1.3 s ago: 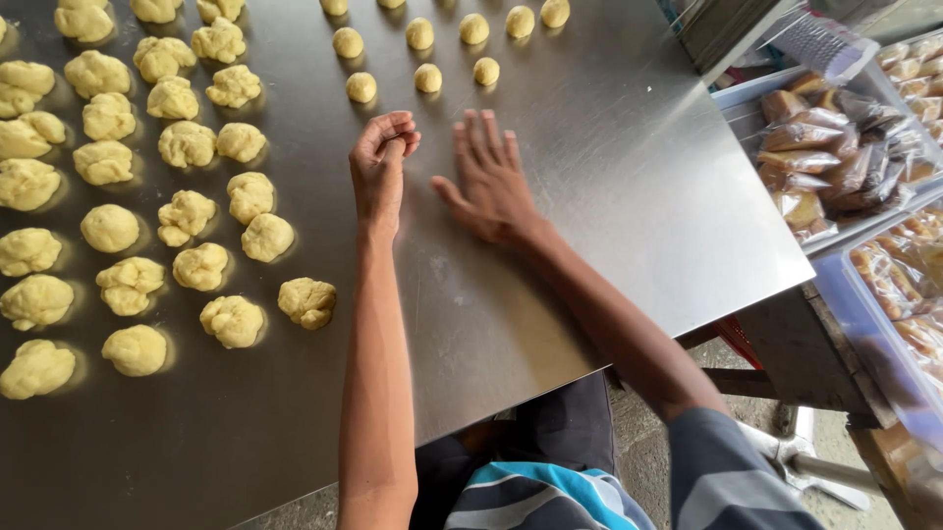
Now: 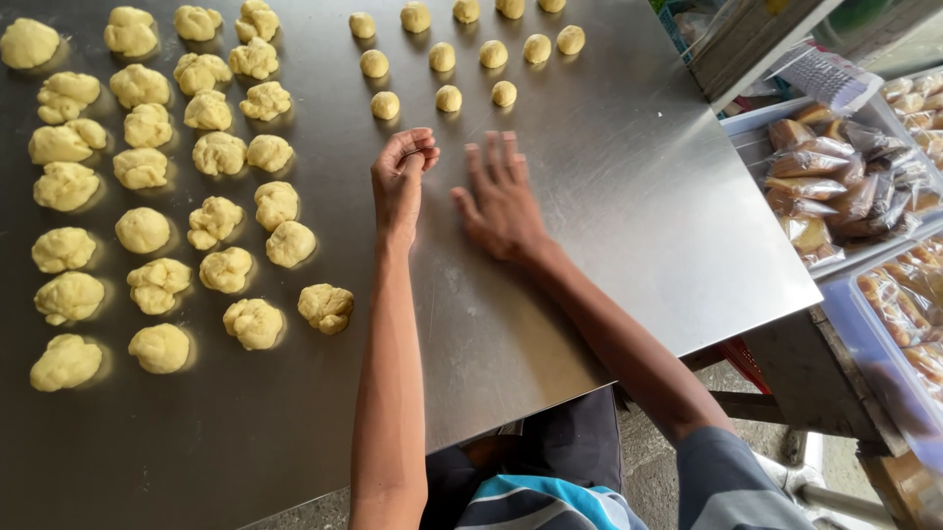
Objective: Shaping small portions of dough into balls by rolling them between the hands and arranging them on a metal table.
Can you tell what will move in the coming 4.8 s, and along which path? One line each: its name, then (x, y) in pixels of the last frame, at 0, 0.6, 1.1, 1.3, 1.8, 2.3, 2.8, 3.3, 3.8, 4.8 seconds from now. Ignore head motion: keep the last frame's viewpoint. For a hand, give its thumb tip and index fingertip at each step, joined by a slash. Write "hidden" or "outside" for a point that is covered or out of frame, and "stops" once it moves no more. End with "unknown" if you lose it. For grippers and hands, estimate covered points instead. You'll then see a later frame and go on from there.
small yellow dough ball: hidden hidden hidden hidden (528, 259) hidden hidden hidden (510, 264) hidden
left hand: (420, 157)/(430, 134) (421, 158)/(430, 137) (421, 155)/(431, 134) (421, 157)/(430, 135) (421, 157)/(431, 134) (418, 158)/(427, 136) (417, 155)/(426, 135) (422, 156)/(432, 135) (424, 156)/(437, 134) (487, 216)/(480, 189)
right hand: (451, 189)/(468, 150) (464, 205)/(487, 163) (507, 260)/(516, 215) (446, 205)/(462, 163) (506, 249)/(523, 207) (461, 314)/(457, 264) (418, 276)/(413, 229) (471, 203)/(485, 160) (523, 243)/(500, 211) (569, 152)/(550, 143)

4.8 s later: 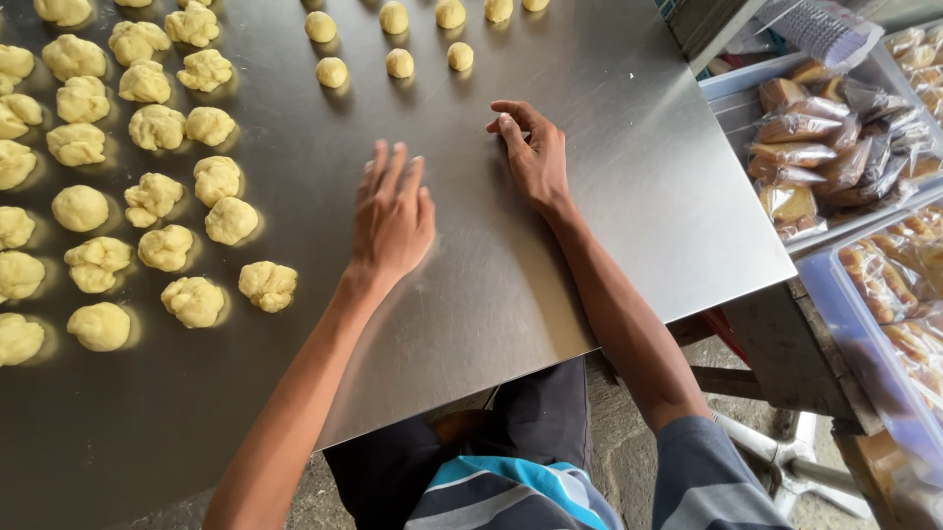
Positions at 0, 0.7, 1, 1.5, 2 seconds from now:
left hand: (423, 189)/(418, 160) (412, 172)/(402, 142) (413, 280)/(412, 230) (443, 226)/(442, 186) (412, 156)/(408, 123)

